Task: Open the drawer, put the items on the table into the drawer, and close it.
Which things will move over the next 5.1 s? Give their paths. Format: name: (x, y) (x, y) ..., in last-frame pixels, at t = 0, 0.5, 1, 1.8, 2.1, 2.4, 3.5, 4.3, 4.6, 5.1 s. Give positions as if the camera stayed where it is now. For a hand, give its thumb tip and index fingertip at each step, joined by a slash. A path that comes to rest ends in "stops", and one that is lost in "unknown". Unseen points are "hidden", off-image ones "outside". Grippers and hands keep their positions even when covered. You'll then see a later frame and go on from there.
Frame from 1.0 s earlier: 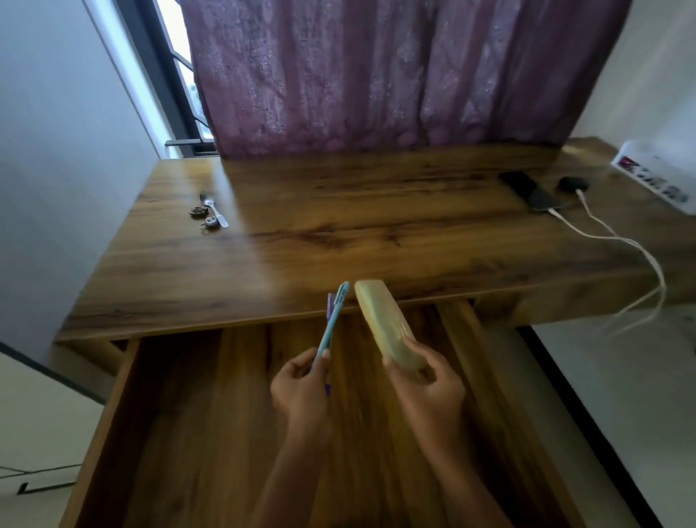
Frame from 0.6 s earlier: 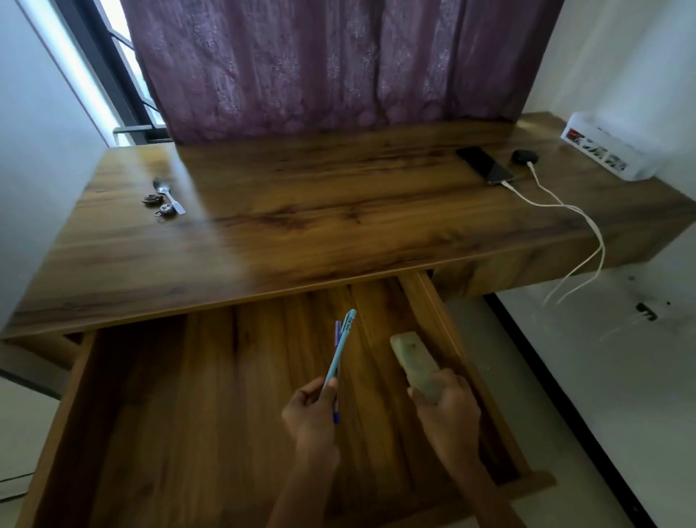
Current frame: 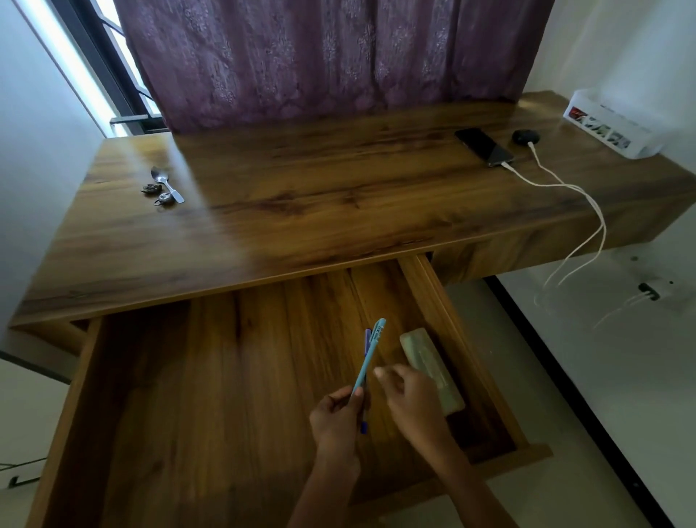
light blue pen: (368, 360) (341, 385) (360, 388) hidden hidden hidden (355, 393) stops
purple-capped pen: (365, 382) (380, 388) (382, 390) hidden hidden hidden (376, 390) stops
metal spoon: (167, 185) (167, 185) (167, 185) (167, 185) (167, 185) (167, 185) (206, 254) (286, 394) (283, 394) (291, 413)
dark ornamental keychain: (151, 188) (151, 188) (151, 188) (151, 188) (151, 188) (151, 188) (129, 287) (176, 439) stops
left hand: (359, 393)/(357, 389) (338, 403)/(336, 409) (361, 409)/(353, 408) (156, 256)/(153, 260) (140, 227)/(128, 218) (147, 201)/(142, 177) (144, 298)/(126, 283) (190, 440)/(186, 426) (193, 439)/(193, 425) (192, 442)/(194, 427)
right hand: (376, 371)/(374, 375) (372, 394)/(378, 386) (372, 388)/(376, 383) (191, 247)/(197, 239) (155, 224)/(168, 195) (156, 204)/(167, 195) (207, 280)/(208, 278) (274, 393)/(283, 395) (281, 408)/(280, 372) (284, 411)/(290, 395)

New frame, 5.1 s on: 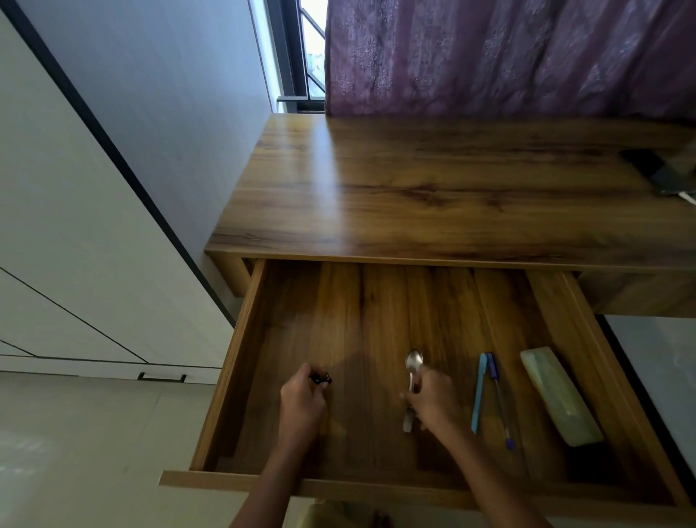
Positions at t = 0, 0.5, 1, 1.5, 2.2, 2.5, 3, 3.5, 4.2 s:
dark ornamental keychain: (320, 379) (305, 380) (306, 383) (308, 400) (308, 400) (308, 400) (308, 400) hidden hidden
round silver keychain: hidden (354, 376) (352, 383) (359, 402) (359, 402) (359, 402) (359, 402) hidden hidden
wooden drawer: (422, 377) (422, 377) (422, 377) (422, 377) (410, 353) (407, 329) (407, 289) (402, 298) (391, 302)
left hand: (323, 384)/(328, 372) (308, 386)/(315, 370) (308, 387)/(314, 361) (350, 426)/(343, 409) outside/(347, 461) (337, 480)/(348, 409) (378, 367)/(351, 316) (373, 297)/(352, 262) (385, 281)/(357, 253)
right hand: (402, 385)/(407, 372) (347, 381)/(349, 363) (354, 377)/(359, 366) (412, 432)/(412, 427) (418, 524)/(460, 467) (403, 471)/(454, 412) (402, 355)/(440, 317) (395, 299)/(434, 269) (389, 290)/(425, 262)

